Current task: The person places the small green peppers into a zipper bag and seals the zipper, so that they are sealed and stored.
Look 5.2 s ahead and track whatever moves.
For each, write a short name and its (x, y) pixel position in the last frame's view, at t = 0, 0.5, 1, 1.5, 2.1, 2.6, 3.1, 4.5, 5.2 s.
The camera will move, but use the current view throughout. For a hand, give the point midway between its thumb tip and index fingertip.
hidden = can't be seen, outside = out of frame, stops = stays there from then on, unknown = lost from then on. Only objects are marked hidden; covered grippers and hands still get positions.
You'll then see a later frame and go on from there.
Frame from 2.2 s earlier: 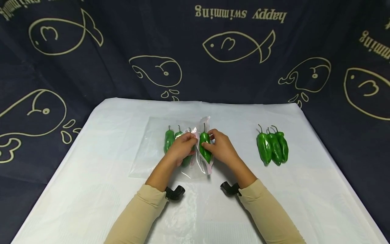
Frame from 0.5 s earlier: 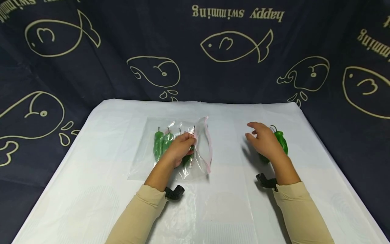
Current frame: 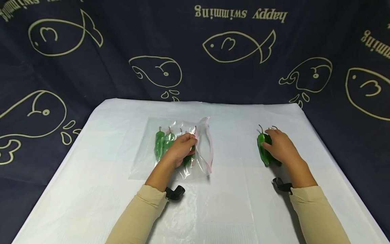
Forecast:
small green pepper: (264, 148) (264, 149) (263, 147) (258, 146) (239, 143) (222, 140) (209, 141) (203, 145) (194, 149)
right hand: (266, 137) (264, 139) (263, 138) (260, 135) (241, 132) (223, 129) (210, 131) (205, 140) (201, 143)

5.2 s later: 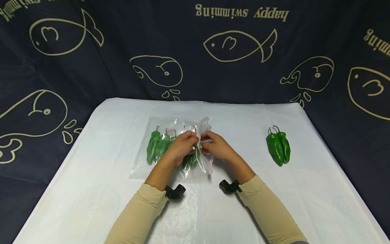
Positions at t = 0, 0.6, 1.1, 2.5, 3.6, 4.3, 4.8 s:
small green pepper: (275, 148) (275, 148) (275, 148) (275, 148) (274, 148) (269, 149) (256, 144)
right hand: (201, 142) (201, 143) (212, 137) (268, 132) (271, 138) (267, 139) (254, 134)

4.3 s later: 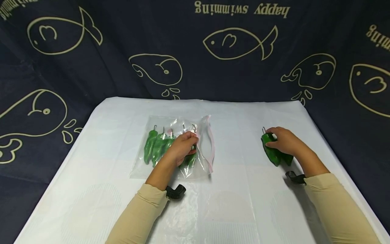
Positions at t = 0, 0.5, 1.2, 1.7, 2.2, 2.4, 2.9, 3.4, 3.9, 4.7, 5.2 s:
small green pepper: (270, 148) (257, 143) (222, 139) (208, 143) (205, 143) (205, 144) (203, 147) stops
right hand: (268, 138) (255, 133) (221, 129) (208, 133) (207, 137) (207, 139) (205, 140) (211, 139) (244, 133) (283, 131) (286, 136)

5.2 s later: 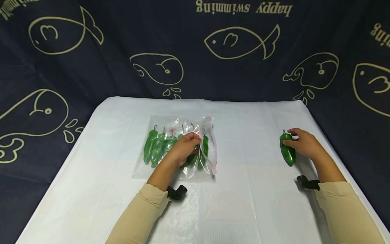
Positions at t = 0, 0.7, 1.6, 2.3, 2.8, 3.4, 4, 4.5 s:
small green pepper: (288, 148) (272, 144) (227, 147) (213, 147) (211, 145) stops
right hand: (288, 136) (273, 132) (226, 135) (211, 136) (209, 134) (213, 136) (209, 142) (210, 142)

